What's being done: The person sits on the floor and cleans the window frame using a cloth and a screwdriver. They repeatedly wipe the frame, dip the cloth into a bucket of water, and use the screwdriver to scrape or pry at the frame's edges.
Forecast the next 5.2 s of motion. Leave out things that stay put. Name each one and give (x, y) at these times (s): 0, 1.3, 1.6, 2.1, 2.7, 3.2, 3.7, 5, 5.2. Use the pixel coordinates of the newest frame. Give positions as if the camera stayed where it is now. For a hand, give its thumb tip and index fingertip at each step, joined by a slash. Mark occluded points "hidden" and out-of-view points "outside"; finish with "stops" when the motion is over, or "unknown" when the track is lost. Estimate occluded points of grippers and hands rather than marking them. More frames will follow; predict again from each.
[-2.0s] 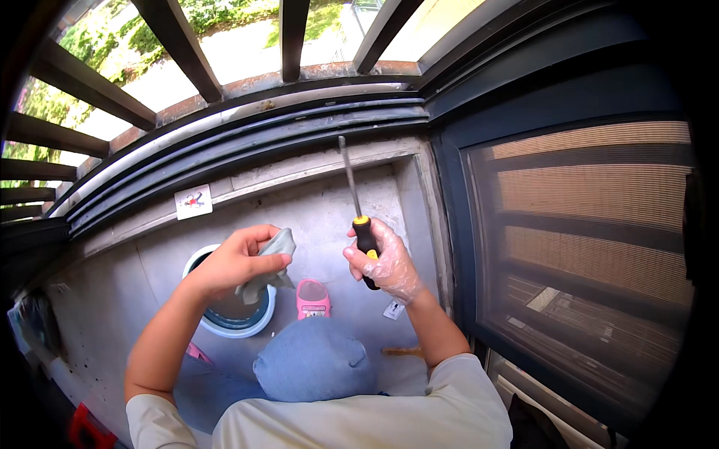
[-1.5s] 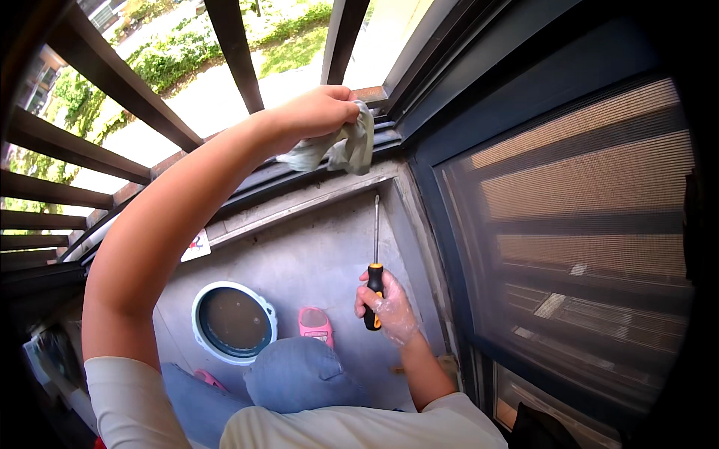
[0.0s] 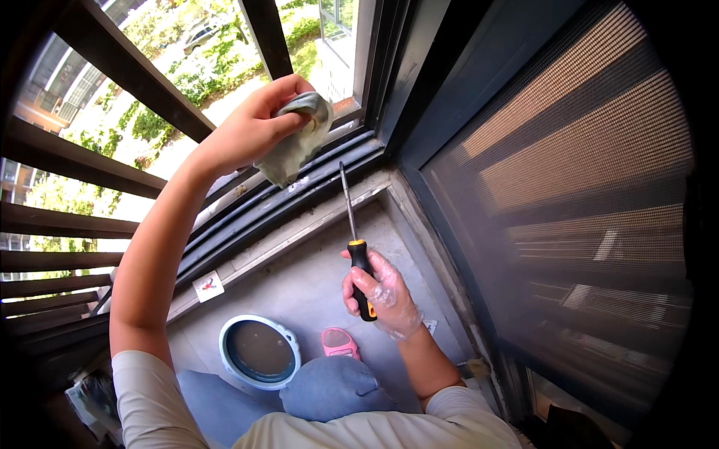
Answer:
pale green cloth: (294, 140) (378, 110) (358, 118) (334, 155) (313, 166) (296, 176) (296, 169) (328, 168) (332, 169)
black and yellow screwdriver: (356, 244) (393, 137) (404, 113) (372, 180) (389, 172) (402, 171) (422, 262) (391, 140) (385, 140)
left hand: (306, 120)/(312, 109) (360, 148)/(355, 132) (349, 137)/(339, 119) (320, 166)/(321, 153) (285, 166)/(285, 160) (343, 166)/(354, 154) (365, 144)/(367, 139) (298, 189)/(297, 174) (294, 192)/(297, 181)
right hand: (352, 268)/(343, 254) (374, 152)/(390, 141) (376, 138)/(397, 125) (358, 187)/(362, 189) (386, 185)/(398, 173) (398, 192)/(409, 176) (417, 280)/(422, 263) (376, 135)/(397, 130) (374, 136)/(396, 130)

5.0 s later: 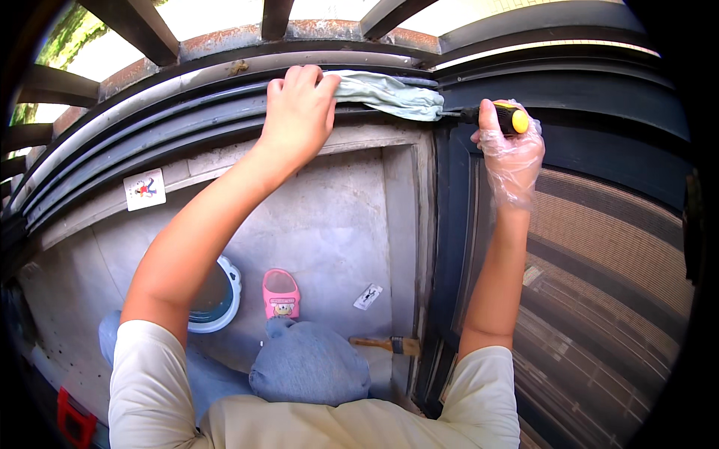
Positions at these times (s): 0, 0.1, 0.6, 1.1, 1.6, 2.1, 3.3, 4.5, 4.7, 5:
pale green cloth: (380, 93) (384, 97) (376, 101) (321, 86) (334, 92) (332, 90) (346, 94) (339, 94) (332, 95) (333, 94)
black and yellow screwdriver: (481, 116) (467, 108) (483, 121) (474, 138) (484, 163) (485, 130) (465, 109) (465, 108) (448, 108) (459, 111)
left hand: (325, 97)/(337, 80) (318, 99)/(331, 87) (314, 103)/(319, 97) (390, 103)/(397, 93) (431, 101)/(430, 92) (399, 105)/(411, 97) (401, 133)/(426, 114) (394, 125)/(398, 109) (374, 123)/(379, 108) (366, 135)/(389, 109)
right hand: (475, 101)/(488, 108) (463, 98)/(480, 104) (488, 108)/(495, 115) (485, 135)/(486, 139) (499, 185)/(505, 175) (492, 137)/(502, 137) (487, 106)/(483, 95) (486, 114)/(482, 104) (471, 116)/(466, 117) (483, 117)/(474, 102)

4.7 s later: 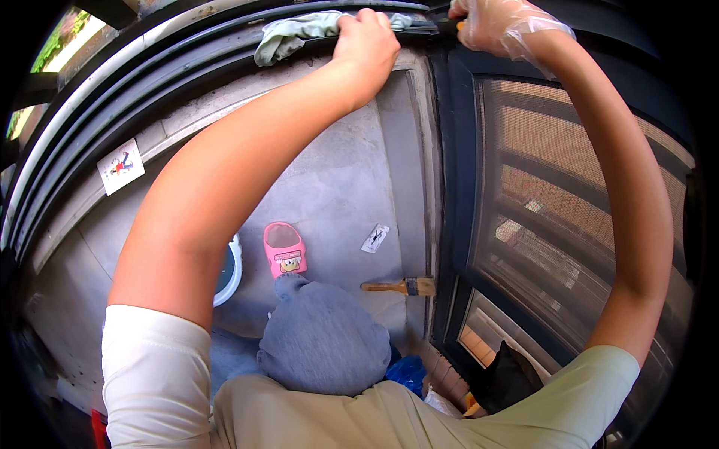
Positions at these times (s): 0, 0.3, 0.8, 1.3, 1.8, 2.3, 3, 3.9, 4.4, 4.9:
pale green cloth: (315, 28) (315, 26) (322, 27) (320, 31) (323, 30) (325, 31) (318, 30) (334, 23) (314, 28) (255, 44)
black and yellow screwdriver: (449, 25) (457, 32) (469, 40) (469, 37) (462, 30) (474, 31) (458, 37) (444, 42) (447, 45) (442, 37)
left hand: (364, 52)/(368, 37) (356, 64)/(379, 35) (392, 64)/(416, 42) (401, 65)/(423, 46) (404, 59)/(426, 43) (402, 65)/(429, 43) (402, 58)/(416, 38) (299, 35)/(314, 15) (246, 45)/(262, 31) (317, 54)/(330, 30)
right hand: (475, 31)/(469, 35) (485, 37)/(473, 24) (494, 54)/(488, 39) (493, 47)/(493, 42) (483, 33)/(483, 27) (500, 40)/(495, 24) (481, 41)/(475, 27) (474, 58)/(465, 36) (477, 59)/(469, 37) (471, 50)/(458, 29)

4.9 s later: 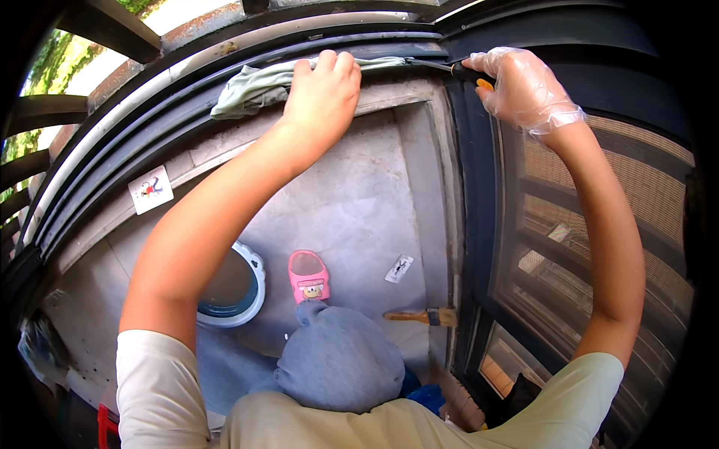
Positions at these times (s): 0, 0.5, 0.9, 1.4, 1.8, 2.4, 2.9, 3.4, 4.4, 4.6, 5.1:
pale green cloth: (279, 81) (228, 92) (236, 95) (293, 89) (279, 96) (297, 84) (246, 105) (170, 123) (169, 137) (162, 143) (147, 158)
black and yellow screwdriver: (455, 70) (419, 75) (458, 72) (419, 63) (427, 61) (377, 69) (368, 71) (301, 85) (243, 104) (253, 103) (282, 91)
left hand: (338, 90)/(349, 66) (298, 102)/(309, 77) (299, 84)/(314, 63) (254, 100)/(250, 89) (254, 115)/(259, 85) (271, 112)/(285, 86) (224, 137)/(218, 121) (116, 149)/(117, 136) (151, 167)/(163, 141) (147, 177)/(153, 149) (173, 176)/(181, 142)
right hand: (484, 81)/(470, 60) (460, 91)/(436, 71) (499, 92)/(475, 67) (464, 71)/(433, 48) (468, 73)/(435, 51) (417, 78)/(382, 57) (415, 81)/(377, 61) (349, 91)/(306, 74) (290, 107)/(244, 94) (304, 107)/(257, 93) (334, 99)/(283, 82)

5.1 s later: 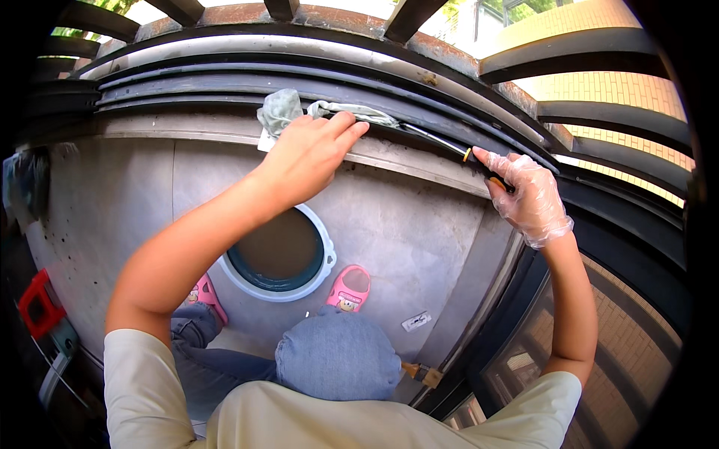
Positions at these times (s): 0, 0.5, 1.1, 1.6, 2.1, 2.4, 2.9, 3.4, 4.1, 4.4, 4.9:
pale green cloth: (317, 110) (349, 111) (393, 121) (392, 120) (358, 110) (353, 106) (293, 95) (220, 91) (213, 90) (207, 90) (171, 90)
black and yellow screwdriver: (469, 155) (460, 157) (494, 173) (487, 174) (456, 161) (454, 157) (380, 127) (298, 106) (287, 108) (288, 113) (219, 97)
left hand: (330, 146)/(363, 126) (346, 149)/(370, 118) (384, 161)/(412, 130) (377, 159)/(412, 126) (341, 149)/(380, 114) (331, 147)/(373, 112) (257, 125)/(279, 90) (205, 109)/(208, 93) (207, 110)/(207, 95) (205, 114)/(208, 97) (175, 102)/(175, 90)
right hand: (496, 187)/(478, 151) (489, 188)/(468, 154) (519, 203)/(503, 166) (509, 206)/(499, 172) (482, 192)/(467, 161) (472, 183)/(461, 150) (408, 156)/(386, 123) (331, 133)/(304, 98) (315, 138)/(286, 100) (322, 141)/(287, 102) (252, 114)/(217, 87)

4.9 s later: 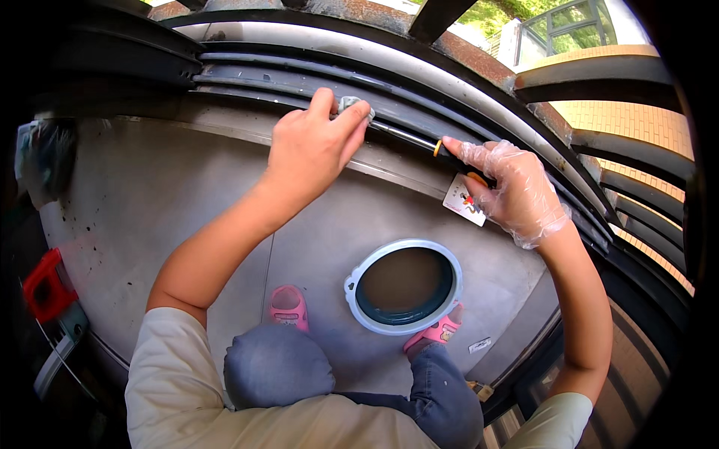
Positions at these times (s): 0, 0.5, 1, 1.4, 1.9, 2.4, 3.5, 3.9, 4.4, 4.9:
pale green cloth: (353, 106) (332, 100) (319, 98) (257, 86) (224, 85) (223, 86) (209, 82) stops
black and yellow screwdriver: (438, 148) (447, 153) (399, 144) (317, 118) (291, 108) (289, 109) (268, 105) (255, 104) (258, 100) (255, 111)
left hand: (358, 123)/(363, 109) (312, 117)/(321, 104) (317, 113)/(313, 103) (251, 98)/(249, 93) (221, 103)/(220, 87) (210, 106)/(207, 90) (203, 88)/(202, 82) (200, 94)/(200, 87) (204, 90)/(209, 78) (206, 94)/(207, 81)
right hand: (474, 182)/(446, 139) (478, 193)/(458, 146) (429, 178)/(412, 136) (357, 145)/(332, 115) (327, 137)/(302, 102) (326, 134)/(303, 101) (301, 122)/(286, 98) (283, 124)/(273, 98) (282, 114)/(274, 95) (289, 130)/(275, 108)

